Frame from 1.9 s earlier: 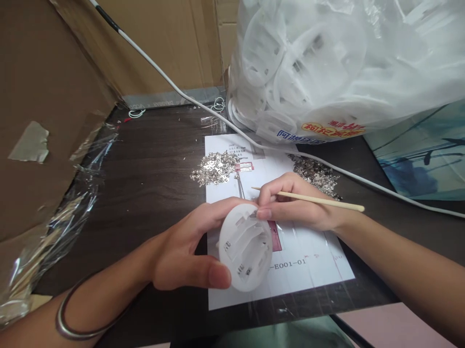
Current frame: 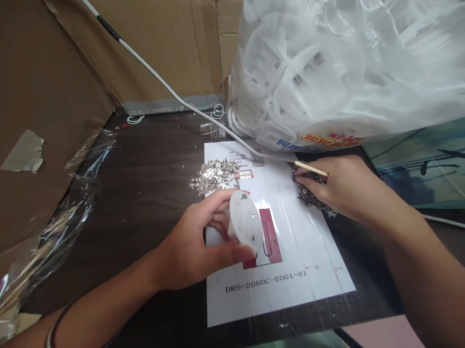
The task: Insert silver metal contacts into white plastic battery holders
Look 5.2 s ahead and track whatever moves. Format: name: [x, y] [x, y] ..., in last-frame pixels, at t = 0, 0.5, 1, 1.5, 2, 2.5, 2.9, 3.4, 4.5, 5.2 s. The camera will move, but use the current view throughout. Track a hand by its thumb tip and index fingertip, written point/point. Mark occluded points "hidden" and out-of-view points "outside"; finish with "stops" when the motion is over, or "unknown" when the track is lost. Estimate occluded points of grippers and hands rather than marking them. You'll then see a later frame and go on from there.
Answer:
round white plastic battery holder: [246, 224] [240, 216] [241, 226] [239, 225] [235, 223] [238, 231] [240, 232] stops
thin wooden stick: hidden [354, 159] [328, 202] [338, 201] [319, 212] [310, 202] [312, 208] [313, 209] [305, 215] [292, 222]
small silver metal contact: hidden [295, 167] [257, 201] [262, 202] [255, 211] [253, 217] [254, 215] [253, 215] stops
left hand: [260, 254]/[255, 203] [249, 244]/[246, 204] [249, 265]/[252, 210] [234, 258]/[251, 203] [228, 239]/[255, 207] [237, 260]/[265, 204] [246, 273]/[259, 203] [252, 274]/[258, 201] [245, 255]/[263, 205] [243, 252]/[261, 209]

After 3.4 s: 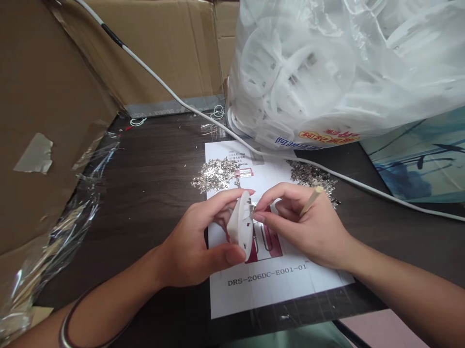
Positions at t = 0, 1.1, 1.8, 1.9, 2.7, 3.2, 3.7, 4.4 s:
thin wooden stick: [310, 202] [303, 209] [290, 215] [288, 212] [287, 203] [283, 219] [278, 219] [286, 205]
left hand: [251, 260]/[257, 196] [244, 242]/[262, 199] [243, 240]/[260, 203] [242, 237]/[261, 205] [238, 239]/[260, 208] [248, 246]/[264, 208] [241, 235]/[260, 204] [234, 243]/[264, 209]
right hand: [249, 221]/[259, 216] [251, 223]/[256, 224] [255, 219]/[264, 230] [252, 220]/[263, 228] [250, 221]/[263, 227] [260, 228]/[266, 237] [256, 223]/[266, 234] [251, 227]/[263, 238]

